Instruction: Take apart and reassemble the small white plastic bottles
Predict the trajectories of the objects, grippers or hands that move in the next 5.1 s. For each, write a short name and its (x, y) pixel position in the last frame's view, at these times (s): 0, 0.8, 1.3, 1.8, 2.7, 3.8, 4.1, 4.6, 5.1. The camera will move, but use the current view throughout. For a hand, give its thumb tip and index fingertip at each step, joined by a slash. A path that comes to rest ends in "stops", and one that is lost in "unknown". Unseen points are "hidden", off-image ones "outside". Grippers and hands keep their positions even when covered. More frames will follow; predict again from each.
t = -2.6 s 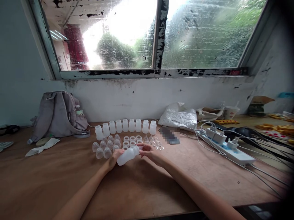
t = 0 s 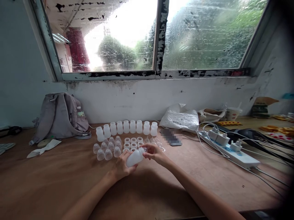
small white plastic baby bottle: (134, 159) (137, 151) (144, 146) (145, 147) (141, 150) (140, 156) (137, 155) (134, 160) (135, 156)
white screw collar with teat: (142, 152) (135, 140) (135, 142) (134, 145) (130, 151) (129, 156) (126, 153) (133, 156) (132, 152)
clear dome cap: (108, 155) (108, 155) (113, 147) (120, 146) (126, 150) (124, 156) (122, 152) (132, 155) (130, 150)
left hand: (136, 165)/(135, 154) (132, 158)/(132, 146) (119, 146)/(118, 143) (121, 148)/(119, 144) (127, 151)/(124, 150) (126, 156)/(125, 154) (122, 150)/(122, 151) (136, 162)/(136, 153) (136, 163)/(134, 154)
right hand: (143, 154)/(140, 147) (141, 151)/(138, 150) (148, 143)/(146, 144) (151, 143)/(150, 143) (146, 146)/(147, 146) (144, 152)/(144, 152) (140, 154)/(141, 153) (131, 169)/(132, 157) (134, 165)/(133, 153)

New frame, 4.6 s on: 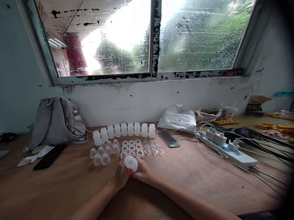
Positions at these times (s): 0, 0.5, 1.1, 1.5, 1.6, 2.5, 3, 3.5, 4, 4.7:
small white plastic baby bottle: (132, 164) (133, 160) (125, 153) (88, 140) (87, 143) (89, 143) stops
white screw collar with teat: (130, 161) (130, 156) (121, 142) (83, 133) (84, 136) (87, 136) stops
clear dome cap: (129, 159) (128, 154) (120, 139) (82, 131) (82, 134) (87, 134) stops
white screw collar ring: (124, 156) (124, 156) (124, 156) (124, 156) (124, 156) (124, 156) (124, 155) (128, 158) (129, 161) (130, 167)
clear silicone teat: (147, 151) (147, 151) (147, 151) (147, 151) (147, 151) (147, 151) (148, 151) (146, 153) (132, 161) (131, 167)
left hand: (133, 167)/(134, 157) (134, 167)/(132, 158) (125, 155)/(123, 149) (91, 139)/(87, 136) (90, 142)/(85, 138) (123, 154)/(124, 153) (125, 159)/(126, 154) (128, 163)/(127, 150) (129, 166)/(131, 156) (133, 172)/(132, 163)
right hand: (129, 174)/(129, 161) (132, 170)/(131, 157) (133, 165)/(130, 158) (132, 165)/(131, 161) (132, 165)/(131, 161) (145, 147)/(148, 150) (148, 152)/(148, 150) (147, 152)/(147, 151) (135, 168)/(130, 163) (141, 163)/(134, 160)

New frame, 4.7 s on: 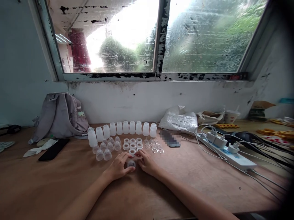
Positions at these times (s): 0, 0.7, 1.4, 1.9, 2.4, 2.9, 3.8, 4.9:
white screw collar ring: (131, 164) (134, 158) (135, 163) (134, 162) (129, 158) (131, 155) (131, 157) (136, 153)
clear silicone teat: (132, 163) (133, 158) (133, 163) (133, 162) (131, 158) (135, 155) (135, 156) (140, 152)
small white plastic baby bottle: (100, 134) (100, 134) (100, 134) (100, 134) (100, 134) (100, 134) (113, 135) (129, 155)
left hand: (134, 168)/(133, 160) (130, 157)/(132, 158) (132, 172)/(133, 164) (133, 162)/(131, 161) (128, 155)/(127, 155) (115, 138)/(113, 133) (115, 138)/(115, 136) (128, 159)/(130, 150)
right hand: (141, 161)/(135, 157) (136, 159)/(136, 157) (139, 162)/(137, 159) (137, 160)/(135, 158) (134, 160)/(133, 159) (138, 155)/(139, 161) (137, 157)/(137, 161) (143, 151)/(141, 150)

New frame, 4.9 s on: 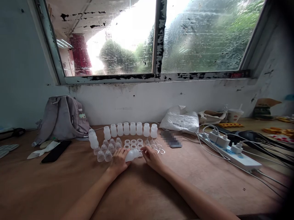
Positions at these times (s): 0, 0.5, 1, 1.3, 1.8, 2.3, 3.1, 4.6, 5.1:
white screw collar ring: (136, 153) (136, 154) (137, 155) (138, 159) (138, 159) (140, 158) (138, 157) (137, 150) (141, 145)
clear silicone teat: (140, 153) (140, 153) (140, 155) hidden hidden hidden (142, 156) (137, 146) (142, 140)
small white plastic baby bottle: (129, 156) (129, 156) (130, 158) (132, 160) (131, 161) (134, 159) (132, 160) (137, 158) (140, 153)
clear dome cap: (108, 156) (108, 156) (108, 156) (108, 156) (108, 156) (108, 156) (108, 156) hidden (122, 156)
left hand: (129, 160)/(131, 151) (129, 160)/(131, 151) (131, 162)/(132, 152) (132, 165)/(134, 154) (132, 165)/(134, 154) (134, 165)/(135, 154) (136, 166)/(135, 153) (116, 148)/(117, 147) (128, 155)/(126, 152)
right hand: (144, 152)/(141, 151) (142, 151)/(144, 155) (140, 156)/(139, 149) (138, 157)/(140, 160) (137, 159)/(140, 161) (138, 152)/(143, 162) (138, 161)/(137, 153) (136, 164)/(135, 152) (138, 157)/(140, 149)

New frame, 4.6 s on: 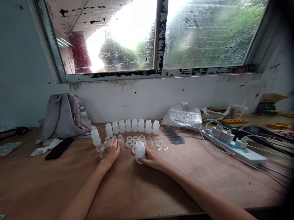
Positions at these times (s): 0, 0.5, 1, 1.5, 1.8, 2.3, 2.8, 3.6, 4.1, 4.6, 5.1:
white screw collar ring: (140, 145) (144, 141) (132, 146) (130, 148) (131, 149) (130, 154) (131, 158) (131, 147) (105, 119) (101, 126) (102, 128)
clear silicone teat: (140, 142) (145, 136) (128, 143) (126, 147) (126, 147) (127, 152) (127, 157) (128, 146) hidden hidden hidden
small white plastic baby bottle: (140, 154) (143, 149) (139, 154) (141, 152) (141, 153) (141, 158) (142, 163) (141, 152) (107, 126) (103, 132) (103, 134)
clear dome cap: hidden (125, 152) (121, 141) (125, 147) (126, 147) (127, 152) (127, 157) (127, 145) (104, 115) (101, 123) (101, 125)
left hand: (118, 144)/(120, 144) (130, 151)/(128, 148) (120, 140)/(118, 137) (125, 144)/(126, 142) (126, 144)/(126, 143) (124, 147)/(127, 149) (123, 153)/(126, 153) (127, 143)/(130, 143) (107, 114)/(105, 113) (107, 122)/(102, 122) (106, 124)/(101, 124)
right hand: (139, 160)/(138, 148) (141, 152)/(142, 144) (141, 153)/(140, 149) (141, 152)/(141, 148) (141, 153)/(141, 148) (143, 155)/(141, 153) (146, 162)/(142, 157) (146, 152)/(145, 146) (142, 152)/(141, 147) (142, 153)/(140, 149) (142, 154)/(140, 150)

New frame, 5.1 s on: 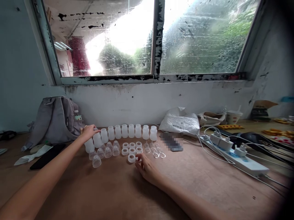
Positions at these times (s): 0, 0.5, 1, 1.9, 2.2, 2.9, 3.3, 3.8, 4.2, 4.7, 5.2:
white screw collar ring: (132, 158) (132, 158) (130, 159) (132, 170) (131, 170) (135, 164) (136, 165) (136, 166) (133, 162) stops
clear silicone teat: (156, 153) (150, 153) (144, 152) (133, 169) (131, 170) (132, 164) (134, 166) (134, 167) (134, 163) stops
left hand: (101, 130)/(95, 130) (131, 159)/(131, 146) (131, 163)/(130, 157) (135, 176)/(135, 167) (137, 176)/(134, 165) (130, 159)/(132, 161) (133, 169)/(133, 164) (133, 171)/(134, 165) (131, 164)/(129, 163) (125, 158)/(127, 155) (105, 132)/(105, 132)
right hand: (138, 163)/(136, 159) (149, 151)/(148, 147) (141, 155)/(142, 151) (142, 166)/(135, 158) (142, 166)/(135, 160) (137, 164)/(138, 163) (137, 164)/(137, 162) (138, 165)/(137, 163) (136, 164)/(134, 156) (136, 158)/(137, 159) (136, 159)/(137, 160)

